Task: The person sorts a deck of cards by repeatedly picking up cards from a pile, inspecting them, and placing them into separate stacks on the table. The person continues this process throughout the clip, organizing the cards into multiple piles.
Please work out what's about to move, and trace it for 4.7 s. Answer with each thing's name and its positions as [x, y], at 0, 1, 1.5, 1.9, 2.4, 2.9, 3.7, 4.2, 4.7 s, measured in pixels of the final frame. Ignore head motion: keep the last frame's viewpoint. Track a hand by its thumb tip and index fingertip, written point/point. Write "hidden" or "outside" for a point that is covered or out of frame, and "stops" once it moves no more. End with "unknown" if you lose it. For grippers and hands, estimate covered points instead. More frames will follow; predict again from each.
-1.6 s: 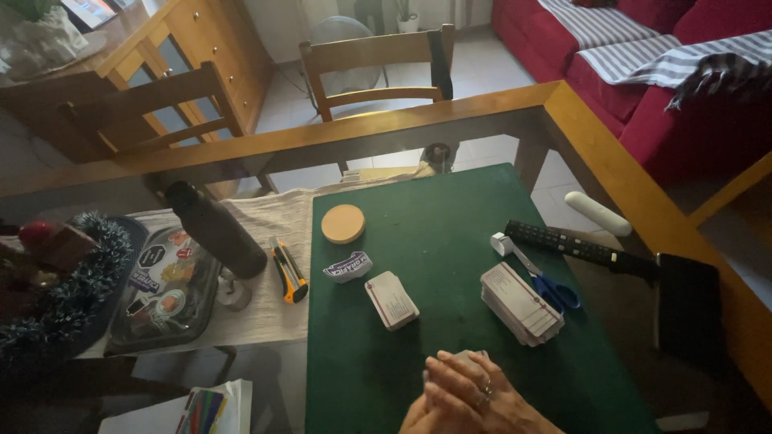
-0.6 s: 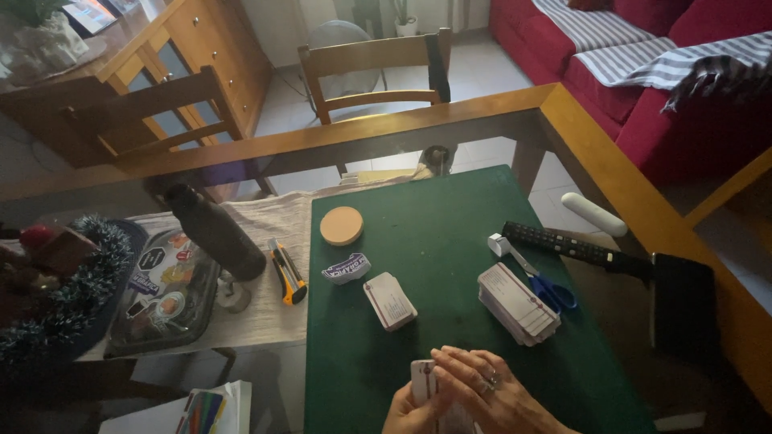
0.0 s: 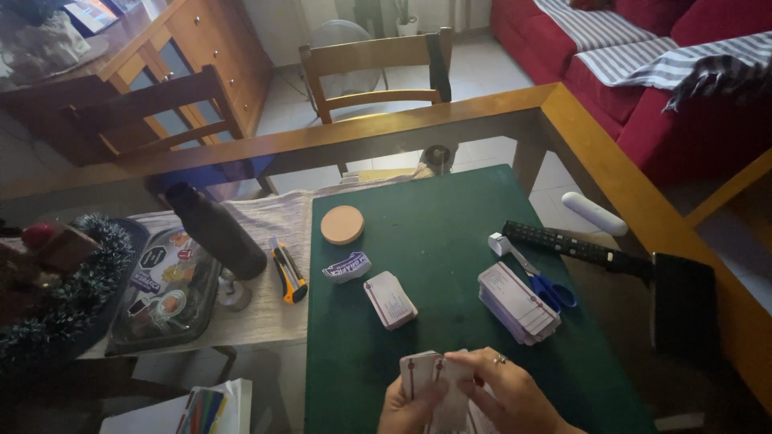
small deck of white printed cards: [420, 379] [416, 380] [431, 388] [405, 374] [417, 377] [416, 380] [415, 379] [425, 384] [410, 378]
left hand: [443, 380]/[444, 366] [436, 373]/[440, 366] [460, 392]/[468, 377] [409, 354]/[422, 357] [438, 377]/[440, 368] [430, 367]/[438, 370] [430, 369]/[434, 362] [448, 381]/[450, 376] [405, 356]/[428, 352]
right hand: [462, 385]/[450, 357] [468, 371]/[460, 358] [460, 387]/[466, 389] [472, 367]/[459, 362] [463, 368]/[458, 363] [467, 370]/[464, 376] [466, 363]/[461, 359] [466, 378]/[464, 381] [464, 371]/[461, 366]

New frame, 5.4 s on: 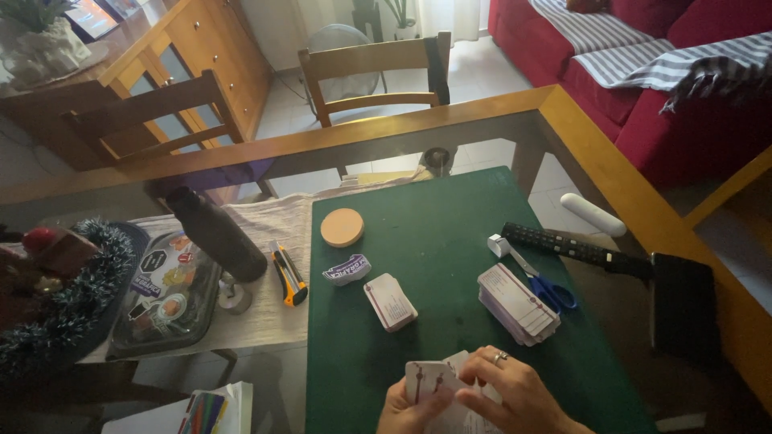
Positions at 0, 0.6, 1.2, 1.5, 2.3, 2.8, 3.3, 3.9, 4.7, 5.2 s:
small deck of white printed cards: [426, 386] [406, 380] [423, 385] [421, 385] [406, 380] [426, 385] [431, 389] [425, 385] [423, 384] [430, 387]
left hand: [450, 383]/[451, 383] [398, 357]/[423, 348] [439, 373]/[445, 374] [448, 383]/[446, 375] [403, 361]/[420, 349] [447, 381]/[449, 378] [456, 389]/[458, 377] [444, 375]/[448, 374] [413, 359]/[429, 367] unknown
right hand: [459, 391]/[464, 386] [463, 372]/[454, 369] [458, 390]/[453, 369] [447, 414]/[453, 382] [464, 379]/[455, 365] [467, 370]/[464, 373] [460, 389]/[465, 395] [471, 377]/[458, 371] [457, 390]/[455, 363] outside/[424, 387]

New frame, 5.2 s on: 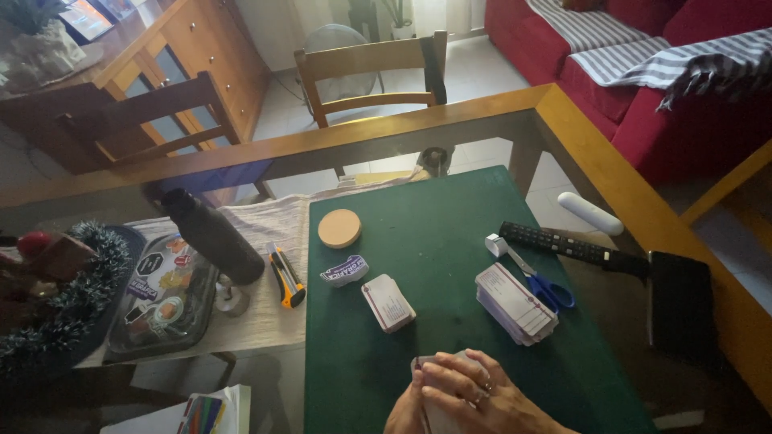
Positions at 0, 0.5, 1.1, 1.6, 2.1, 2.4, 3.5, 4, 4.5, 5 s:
small deck of white printed cards: [427, 388] [434, 390] [402, 375] [403, 373] [428, 388] [411, 381] [422, 385] [411, 380] [418, 384] [406, 379]
right hand: outside/[421, 387] outside/[433, 369] [446, 410]/[447, 343] [449, 433]/[439, 374] [458, 386]/[466, 381] [473, 360]/[465, 364] [461, 382]/[462, 384] [464, 367]/[463, 368] [462, 379]/[460, 381] [467, 369]/[453, 364]

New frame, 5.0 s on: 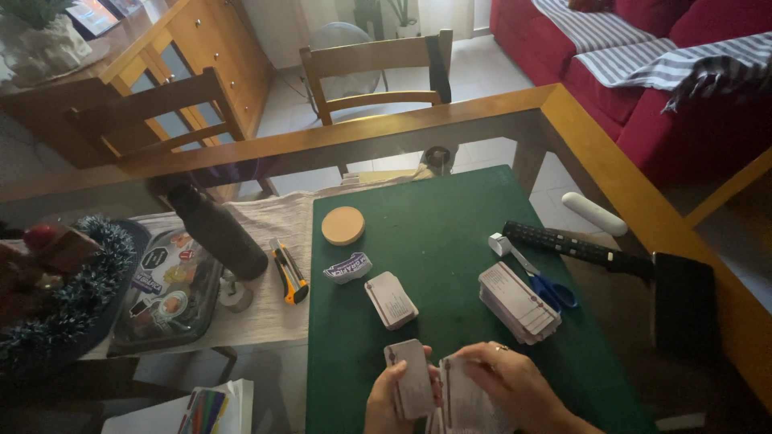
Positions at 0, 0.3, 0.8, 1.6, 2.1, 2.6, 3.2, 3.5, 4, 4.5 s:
small deck of white printed cards: [409, 377] [419, 381] [427, 388] [426, 386] [420, 385] [420, 381] [442, 388] [448, 392] [405, 367] [442, 383]
left hand: [406, 358]/[428, 353] [420, 364]/[430, 356] [450, 382]/[451, 376] [436, 368]/[446, 369] [435, 368]/[439, 373] [423, 366]/[435, 362] [436, 371]/[452, 377] [450, 382]/[455, 390] [396, 354]/[406, 348] [448, 381]/[446, 365]
right hand: [470, 369]/[456, 363] [465, 371]/[461, 361] [465, 376]/[464, 377] [468, 363]/[468, 362] [477, 354]/[480, 376] [467, 361]/[469, 361] [467, 376]/[474, 385] [467, 378]/[464, 382] [473, 368]/[456, 355] [468, 370]/[465, 365]

